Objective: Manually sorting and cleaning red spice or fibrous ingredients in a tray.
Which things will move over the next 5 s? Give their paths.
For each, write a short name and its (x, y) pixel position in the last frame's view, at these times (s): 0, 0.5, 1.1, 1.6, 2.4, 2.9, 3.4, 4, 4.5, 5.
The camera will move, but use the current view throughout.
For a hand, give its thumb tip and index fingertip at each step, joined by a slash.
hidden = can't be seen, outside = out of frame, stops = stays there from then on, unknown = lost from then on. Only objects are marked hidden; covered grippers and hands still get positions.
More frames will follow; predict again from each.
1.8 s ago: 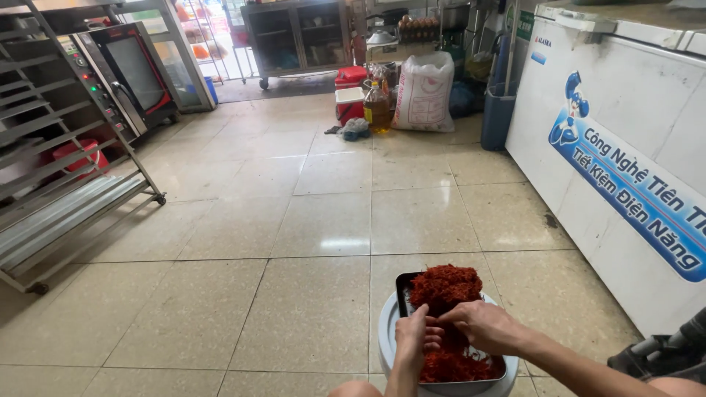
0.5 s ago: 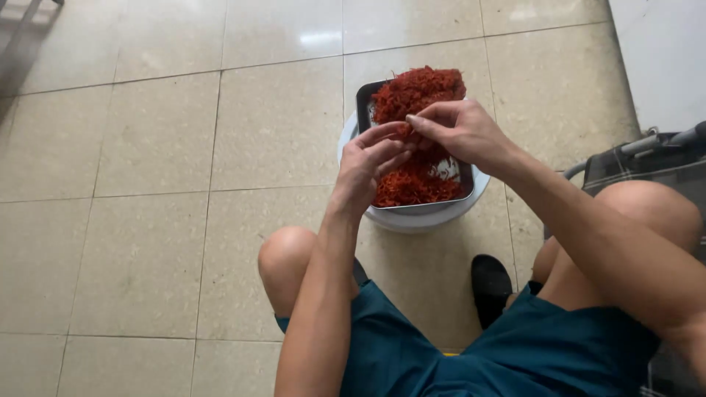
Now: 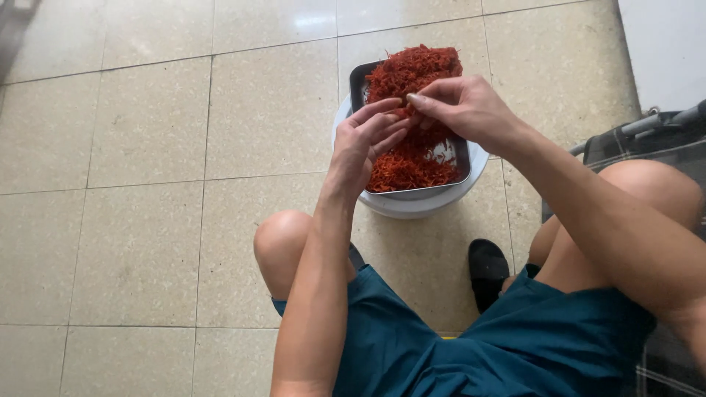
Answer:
small piece of red shredded food: (406, 108) (411, 105) (407, 103) (417, 92) (416, 97) (408, 112) (406, 110) (393, 129) hidden hidden
left hand: (389, 116)/(395, 101) (406, 126)/(411, 116) (403, 109)/(410, 105) (401, 117)/(401, 116) (396, 119)/(400, 113) (401, 120)/(406, 111) (390, 119)/(393, 114) (386, 131)/(394, 142) (384, 147)/(387, 157) (385, 146)/(391, 119)
right hand: (416, 102)/(408, 105) (419, 93)/(412, 104) (409, 101)/(403, 102) (425, 81)/(422, 90) (427, 89)/(420, 91) (417, 104)/(413, 104) (434, 97)/(425, 87) (428, 148)/(417, 131) (422, 143)/(409, 140) (425, 120)/(413, 103)

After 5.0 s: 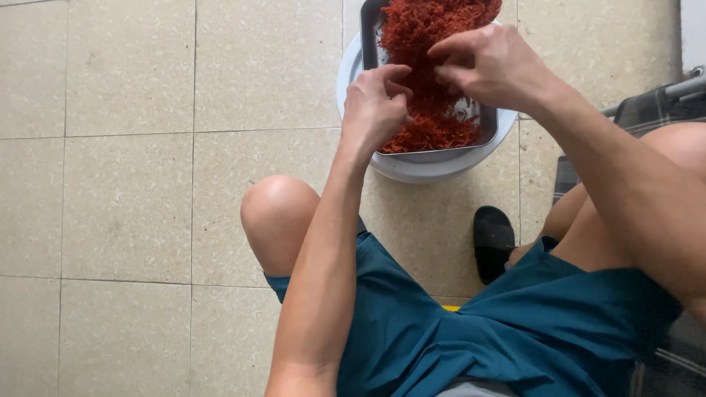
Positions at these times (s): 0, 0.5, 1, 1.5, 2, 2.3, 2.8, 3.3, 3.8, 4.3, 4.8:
small piece of red shredded food: hidden (403, 95) (424, 69) (420, 64) (424, 55) (425, 52) (424, 57) (424, 76) (417, 63) stops
left hand: (397, 101)/(405, 69) (386, 105)/(397, 93) (421, 81)/(423, 66) (411, 68)/(414, 57) (413, 67)/(418, 54) (413, 62)/(416, 57) (411, 70)/(412, 65) (417, 80)/(412, 59) (413, 72)/(413, 51) stops
right hand: (444, 71)/(432, 50) (414, 88)/(415, 88) (434, 73)/(428, 70) (440, 64)/(437, 53) (439, 56)/(428, 49) (438, 57)/(430, 47) (441, 51)/(435, 46) (447, 72)/(429, 66) (434, 63)/(428, 58) (435, 61)/(430, 54) (430, 64)/(424, 53)

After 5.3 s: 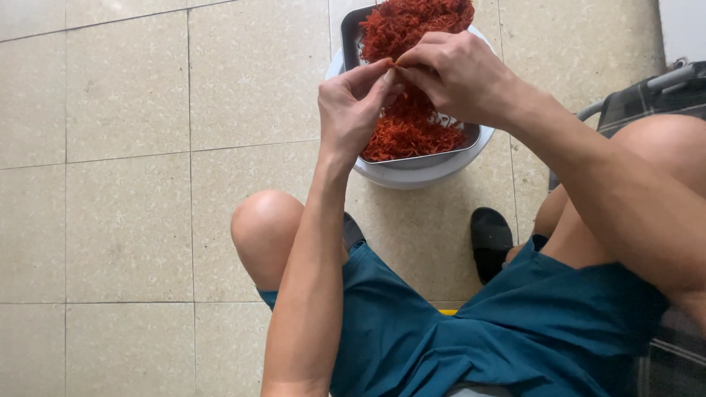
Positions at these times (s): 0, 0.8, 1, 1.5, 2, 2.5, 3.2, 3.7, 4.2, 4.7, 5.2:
small piece of red shredded food: (393, 65) (403, 54) (398, 59) (394, 67) (393, 72) (384, 64) (383, 79) (402, 80) (397, 84) (396, 75) (394, 68)
left hand: (394, 78)/(391, 60) (364, 74)/(368, 61) (374, 74)/(382, 66) (392, 80)/(392, 69) (394, 82)/(389, 69) (380, 77)/(373, 65) (379, 89)/(376, 79) (398, 94)/(385, 67) (397, 96)/(384, 61) (395, 86)/(399, 81) (390, 81)/(394, 72)
right hand: (407, 71)/(401, 65) (416, 59)/(410, 53) (412, 63)/(406, 58) (407, 68)/(405, 71) (399, 64)/(405, 68) (416, 71)/(417, 58) (419, 69)/(414, 58) (419, 79)/(406, 65) (409, 82)/(401, 76) (406, 72)/(398, 66) (406, 71)/(399, 66)

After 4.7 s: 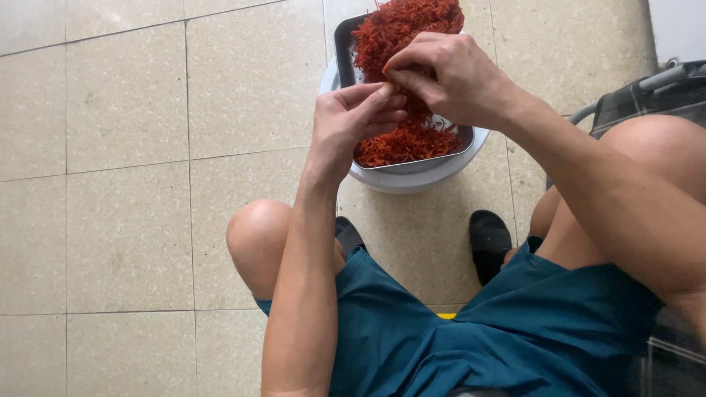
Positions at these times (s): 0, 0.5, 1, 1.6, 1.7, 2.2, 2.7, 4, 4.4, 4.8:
small piece of red shredded food: (389, 81) (387, 73) (386, 80) (384, 74) (384, 76) (398, 73) (382, 95) hidden hidden hidden
left hand: (388, 91)/(392, 86) (383, 86)/(388, 77) (390, 94)/(391, 84) (388, 88)/(388, 75) (387, 91)/(388, 77) (372, 89)/(370, 75) (371, 106)/(385, 109) (398, 123)/(398, 119) (397, 104)/(393, 67) (391, 115)/(399, 51)
right hand: (398, 77)/(391, 71) (399, 76)/(392, 71) (401, 80)/(397, 75) (401, 76)/(397, 70) (402, 77)/(396, 72) (415, 69)/(411, 66) (417, 92)/(403, 83) (416, 63)/(423, 14) (427, 62)/(425, 26) (427, 71)/(428, 35)

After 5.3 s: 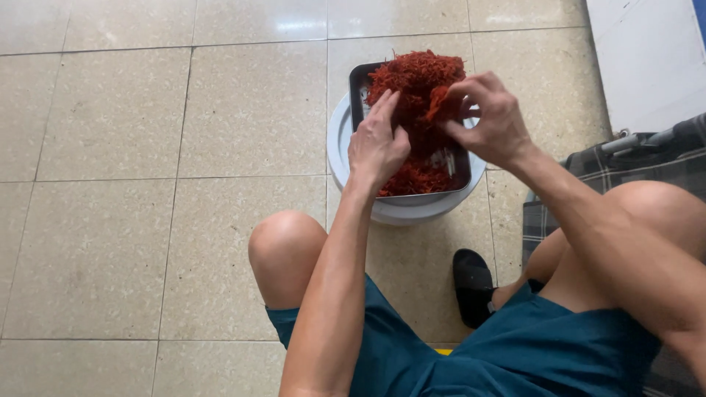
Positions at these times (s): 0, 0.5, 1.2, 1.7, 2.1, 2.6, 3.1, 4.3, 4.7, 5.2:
clump of red shredded food: (440, 104) (422, 99) (404, 125) (388, 128) (395, 138) (400, 139) (399, 140) (393, 156) (393, 153) (391, 150)
left hand: (390, 133)/(394, 93) (380, 105)/(401, 116) (394, 104)/(400, 116) (377, 108)/(383, 103) (388, 122)/(395, 121) (399, 131)/(397, 124) (395, 132)/(392, 129) (393, 145)/(390, 143) (393, 147)/(390, 141) (392, 141)/(394, 143)
right hand: (443, 118)/(448, 96) (436, 112)/(436, 82) (408, 123)/(408, 106) (430, 108)/(417, 111) (422, 119)/(411, 99) (414, 129)/(404, 109) (421, 121)/(412, 107) (422, 147)/(418, 141) (410, 135)/(413, 135) (421, 132)/(415, 120)

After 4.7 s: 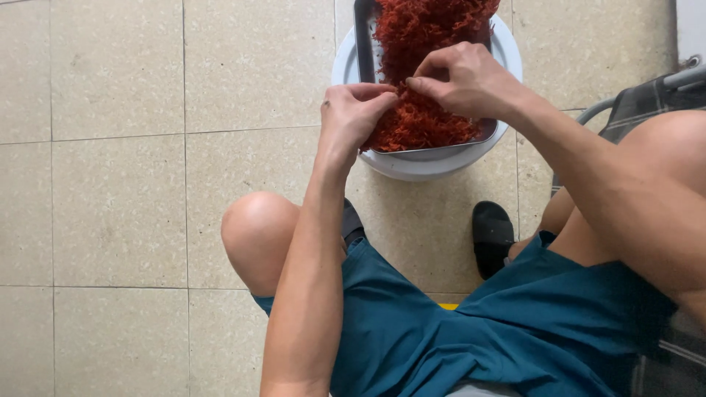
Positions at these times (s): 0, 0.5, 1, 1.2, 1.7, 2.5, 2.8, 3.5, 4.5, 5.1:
clump of red shredded food: (392, 108) (388, 105) (393, 99) (385, 93) (385, 101) (393, 97) (393, 94) (390, 93) (392, 91) (395, 88)
left hand: (393, 100)/(391, 92) (391, 92)/(395, 94) (393, 83)/(398, 81) (384, 75)/(389, 70) (388, 81)/(391, 92) (400, 78)/(398, 67) (398, 76)/(397, 71) (392, 74)/(393, 68) (393, 72)/(392, 63) (398, 71)/(399, 62)
right hand: (415, 82)/(419, 81) (428, 78)/(421, 63) (414, 72)/(410, 65) (420, 57)/(418, 52) (437, 33)/(439, 31) (416, 70)/(412, 67) (414, 69)/(409, 67) (413, 65)/(411, 66) (420, 69)/(415, 57) (416, 65)/(411, 62)

